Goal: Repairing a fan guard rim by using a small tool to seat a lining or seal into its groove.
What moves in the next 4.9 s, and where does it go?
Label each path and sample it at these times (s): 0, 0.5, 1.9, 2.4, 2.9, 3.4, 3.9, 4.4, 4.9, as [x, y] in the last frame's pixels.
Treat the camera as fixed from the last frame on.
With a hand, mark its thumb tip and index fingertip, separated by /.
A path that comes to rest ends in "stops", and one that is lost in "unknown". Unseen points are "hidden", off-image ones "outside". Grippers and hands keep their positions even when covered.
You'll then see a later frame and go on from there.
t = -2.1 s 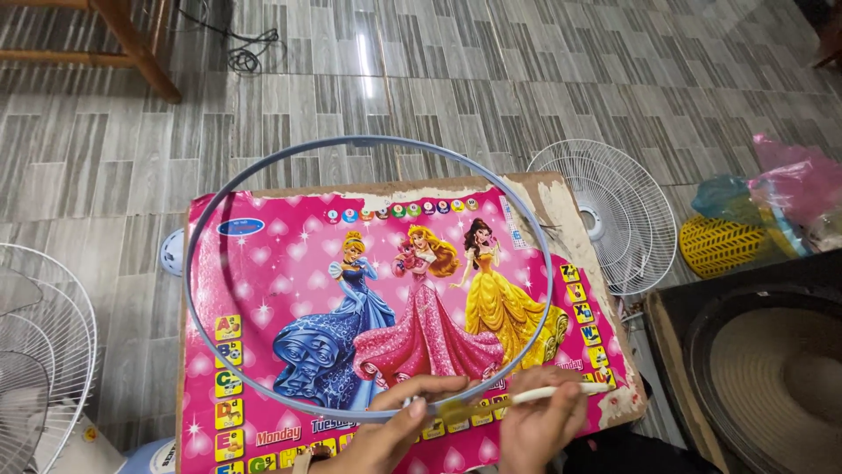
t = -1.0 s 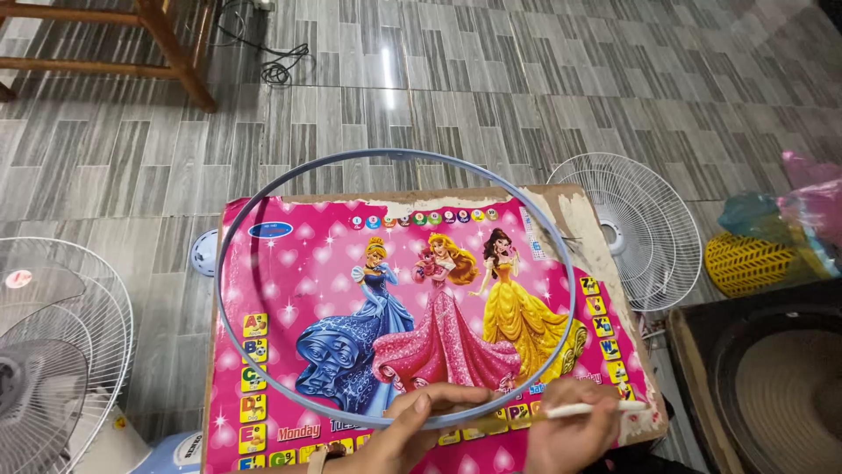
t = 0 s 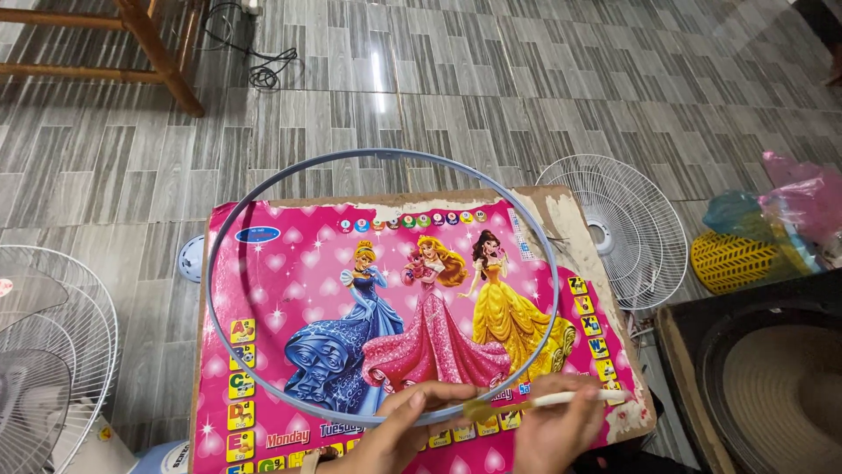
blue plastic fan guard rim: [383, 287] [378, 285] [379, 285] [380, 285] [379, 283] [377, 287] [369, 285] [367, 289] [422, 286]
small white-handled wire brush: [547, 400] [569, 400] [516, 416] [519, 408] [518, 407] [568, 399] [487, 432] [492, 429] [527, 441]
left hand: [421, 391]/[471, 397] [400, 400]/[454, 384] [403, 391]/[474, 395] [407, 392]/[472, 395] [413, 392]/[473, 394] [405, 408]/[462, 395] [385, 399]/[470, 386] [385, 399]/[470, 392] [385, 388]/[461, 384]
right hand: [592, 392]/[567, 395] [619, 397]/[584, 401] [569, 408]/[547, 405] [573, 397]/[550, 400] [570, 396]/[547, 397] [618, 391]/[587, 392] [548, 430]/[528, 418] [552, 424]/[533, 412] [590, 436]/[561, 430]

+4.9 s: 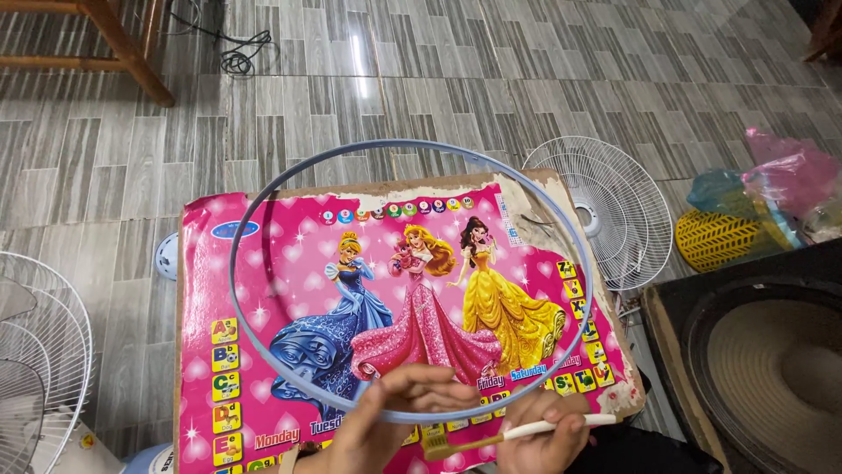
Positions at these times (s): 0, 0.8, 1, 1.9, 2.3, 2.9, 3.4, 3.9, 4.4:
blue plastic fan guard rim: [410, 280] [402, 281] [399, 281] [404, 281] [401, 278] [391, 280] [375, 279] [366, 279] [366, 279]
small white-handled wire brush: [520, 432] [536, 414] [495, 432] [503, 423] [535, 413] [497, 425] [530, 408] [558, 399] [524, 403]
left hand: [374, 387]/[453, 379] [395, 396]/[464, 393] [384, 391]/[469, 396] [406, 402]/[467, 394] [399, 398]/[462, 392] [406, 402]/[470, 397] [406, 403]/[458, 392] [392, 393]/[440, 393] [379, 392]/[447, 381]
right hand: [581, 425]/[553, 420] [600, 414]/[571, 406] [556, 438]/[531, 424] [563, 434]/[539, 416] [595, 422]/[577, 402] [559, 428]/[541, 410] [584, 407]/[563, 396] [616, 399]/[591, 391] [579, 400]/[556, 395]

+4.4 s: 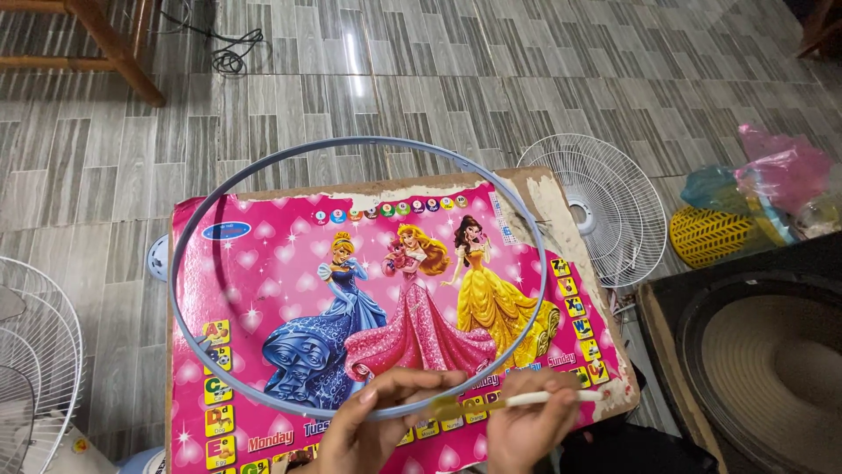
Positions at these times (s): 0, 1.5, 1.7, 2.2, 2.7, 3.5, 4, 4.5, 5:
blue plastic fan guard rim: [358, 278] [381, 270] [380, 270] [384, 270] [385, 274] [391, 273] [394, 274] [397, 260] [393, 249]
small white-handled wire brush: [518, 400] [557, 394] [541, 397] [553, 394] [485, 431] [499, 411] [535, 402] [533, 387] [515, 371]
left hand: [372, 391]/[440, 379] [339, 358]/[423, 368] [337, 357]/[423, 367] [338, 357]/[426, 369] [351, 371]/[443, 382] [388, 377]/[447, 388] [364, 361]/[441, 387] [427, 383]/[447, 377] [431, 375]/[442, 367]
right hand: [573, 397]/[550, 392] [610, 399]/[588, 390] [592, 400]/[572, 392] [605, 392]/[583, 390] [540, 445]/[551, 429] [551, 407]/[552, 400] [587, 400]/[586, 396] [576, 383]/[585, 379] [540, 361]/[547, 359]

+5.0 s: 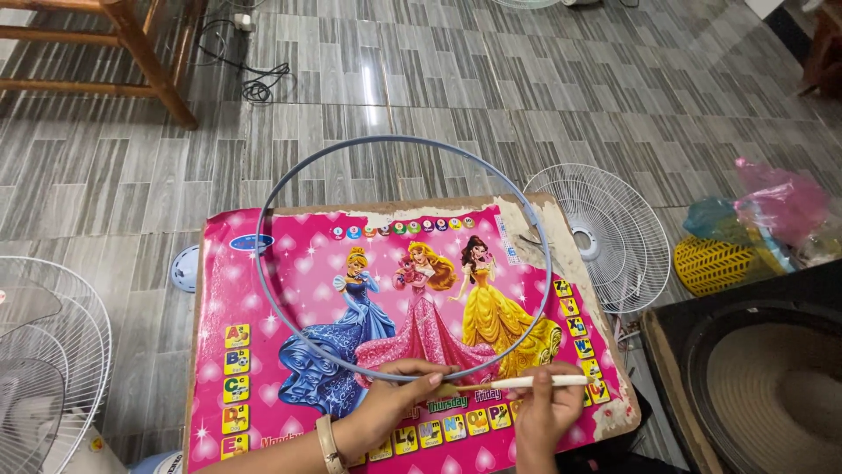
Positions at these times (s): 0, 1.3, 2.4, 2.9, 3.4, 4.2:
blue plastic fan guard rim: [404, 259] [414, 264] [415, 259] [405, 272] [407, 284] [400, 281]
small white-handled wire brush: [518, 382] [506, 376] [509, 377] [568, 387] [565, 414] [504, 429]
left hand: [437, 381]/[448, 374] [431, 362]/[453, 370] [415, 347]/[453, 360] [430, 381]/[456, 372] [382, 389]/[450, 373] [374, 394]/[451, 377]
right hand: [543, 372]/[550, 371] [544, 373]/[536, 371] [537, 366]/[547, 342] [600, 363]/[565, 371] [623, 425]/[606, 416] [555, 442]/[540, 428]

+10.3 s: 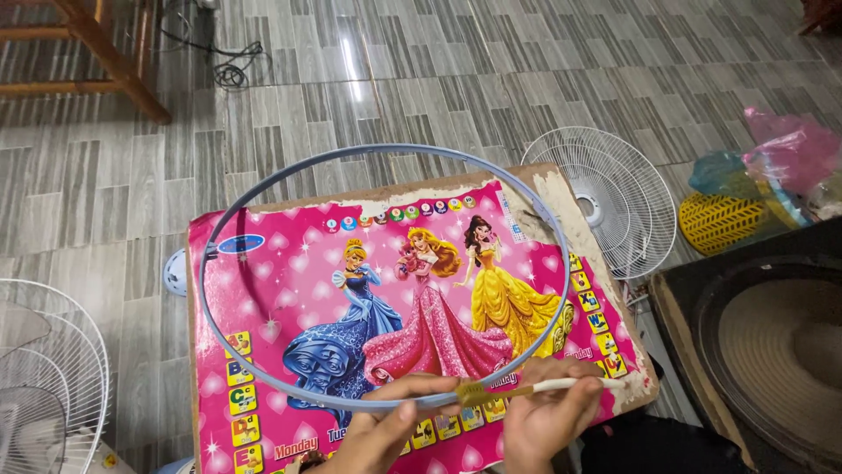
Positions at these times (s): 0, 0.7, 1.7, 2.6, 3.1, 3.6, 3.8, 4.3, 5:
blue plastic fan guard rim: [384, 278] [386, 283] [381, 284] [381, 286] [381, 285] [380, 284] [379, 284] [372, 290] [368, 287]
small white-handled wire brush: [541, 386] [511, 409] [517, 407] [512, 423] [531, 409] [495, 419] [519, 406] [518, 410] [513, 415]
left hand: [408, 403]/[449, 387] [415, 402]/[450, 392] [376, 397]/[457, 397] [388, 394]/[467, 387] [387, 393]/[468, 389] [388, 393]/[469, 389] [384, 395]/[465, 389] [402, 408]/[468, 397] [389, 400]/[469, 390]
right hand: [590, 392]/[564, 381] [570, 404]/[550, 394] [580, 402]/[558, 392] [573, 412]/[550, 407] [592, 408]/[567, 401] [561, 414]/[541, 404] [574, 400]/[552, 396] [581, 402]/[558, 397] [580, 406]/[555, 397]

